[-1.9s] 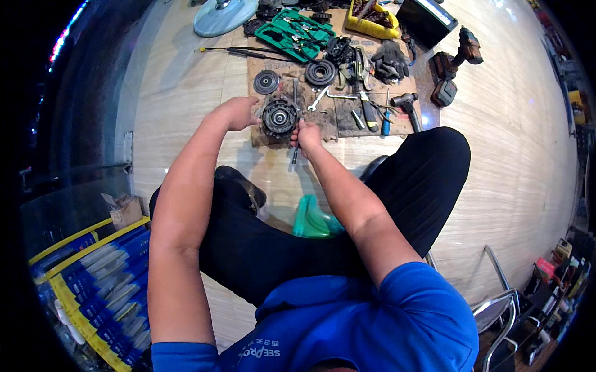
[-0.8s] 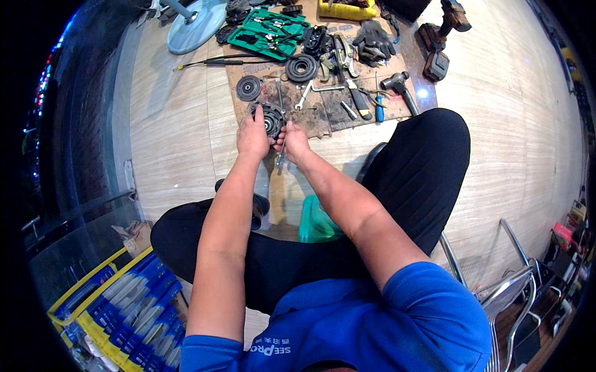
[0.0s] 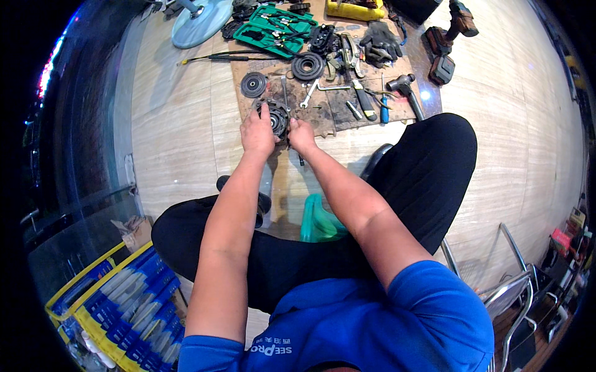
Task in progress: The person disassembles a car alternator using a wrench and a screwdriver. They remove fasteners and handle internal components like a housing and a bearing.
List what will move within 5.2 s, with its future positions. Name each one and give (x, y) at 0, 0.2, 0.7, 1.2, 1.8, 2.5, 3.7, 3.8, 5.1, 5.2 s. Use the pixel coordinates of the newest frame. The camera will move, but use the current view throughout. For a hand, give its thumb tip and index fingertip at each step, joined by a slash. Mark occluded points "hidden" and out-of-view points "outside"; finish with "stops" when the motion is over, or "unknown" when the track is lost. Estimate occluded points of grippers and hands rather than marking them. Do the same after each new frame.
L-shaped metal socket wrench: (297, 147) (298, 147) (300, 148) (307, 138) (302, 140) (293, 142) (298, 140) (295, 140) (304, 137) (305, 136)
left hand: (275, 140)/(263, 105) (275, 140)/(261, 106) (274, 142)/(263, 105) (280, 138)/(264, 104) (284, 135)/(262, 102) (283, 128)/(261, 99) (262, 101)/(250, 111) stops
right hand: (291, 118)/(290, 129) (290, 119)/(289, 130) (288, 120)/(290, 131) (290, 114)/(294, 124) (297, 130)/(299, 138) (293, 114)/(287, 127) (295, 114)/(292, 127) (295, 114)/(291, 128) (296, 114)/(293, 131) (294, 115)/(295, 131)

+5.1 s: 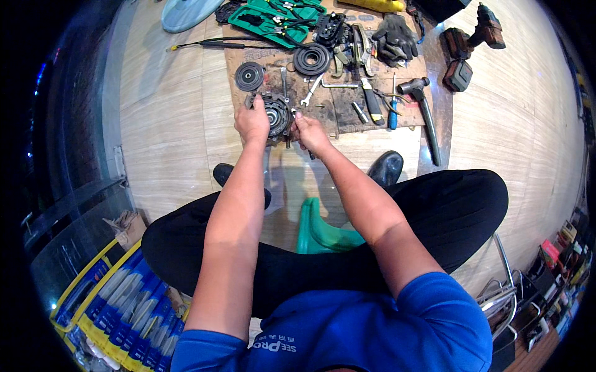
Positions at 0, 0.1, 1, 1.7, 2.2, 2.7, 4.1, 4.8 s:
L-shaped metal socket wrench: (304, 139) (306, 138) (324, 119) (334, 106) (317, 112) (317, 113) (312, 120) (308, 118)
left hand: (258, 96)/(247, 105) (257, 97)/(246, 106) (269, 95)/(253, 98) (244, 69)/(221, 58) (174, 174)/(155, 137) (185, 139)/(176, 104) (203, 137)/(194, 104) (204, 137)/(195, 104)
right hand: (296, 114)/(293, 131) (295, 114)/(294, 131) (325, 129)/(328, 121) (327, 107)/(329, 116) (317, 107)/(316, 113) (313, 110)/(312, 114) (310, 116)/(306, 118) (308, 126)/(302, 114)

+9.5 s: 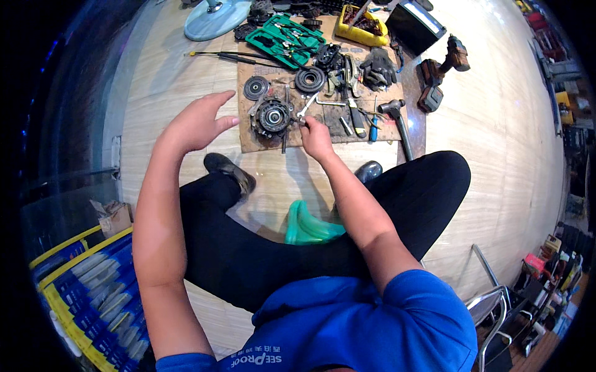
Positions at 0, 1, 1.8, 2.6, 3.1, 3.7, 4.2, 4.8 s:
left hand: (235, 120)/(232, 91) (264, 78)/(260, 55) (264, 87)/(260, 62) stops

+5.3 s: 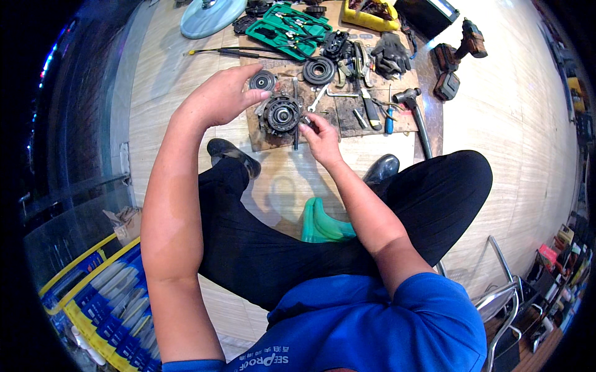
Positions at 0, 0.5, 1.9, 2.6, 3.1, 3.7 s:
right hand: (301, 126)/(304, 115) (307, 124)/(311, 113) (306, 129)/(304, 121) (316, 117)/(315, 108) (310, 126)/(307, 116) (309, 125)/(313, 109)

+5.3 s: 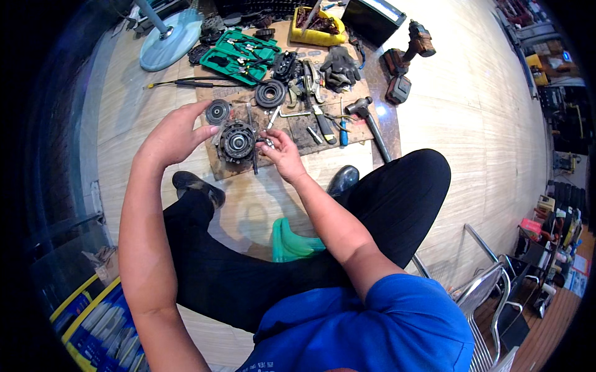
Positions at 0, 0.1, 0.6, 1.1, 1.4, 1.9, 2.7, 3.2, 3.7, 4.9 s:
L-shaped metal socket wrench: (267, 142) (268, 146) (262, 147) (272, 146) (271, 144) (269, 148) (290, 163) (284, 161) stops
left hand: (214, 131)/(211, 102) (216, 131)/(212, 102) (216, 130)/(212, 101) (218, 130)/(214, 102) (218, 130)/(213, 102) (221, 124)/(214, 100) stops
right hand: (264, 146)/(265, 131) (264, 147)/(262, 136) (260, 152)/(258, 140) (263, 149)/(265, 138) (264, 147)/(263, 138) (268, 148)/(263, 137) (276, 140)/(277, 140) (263, 135)/(269, 146) stops

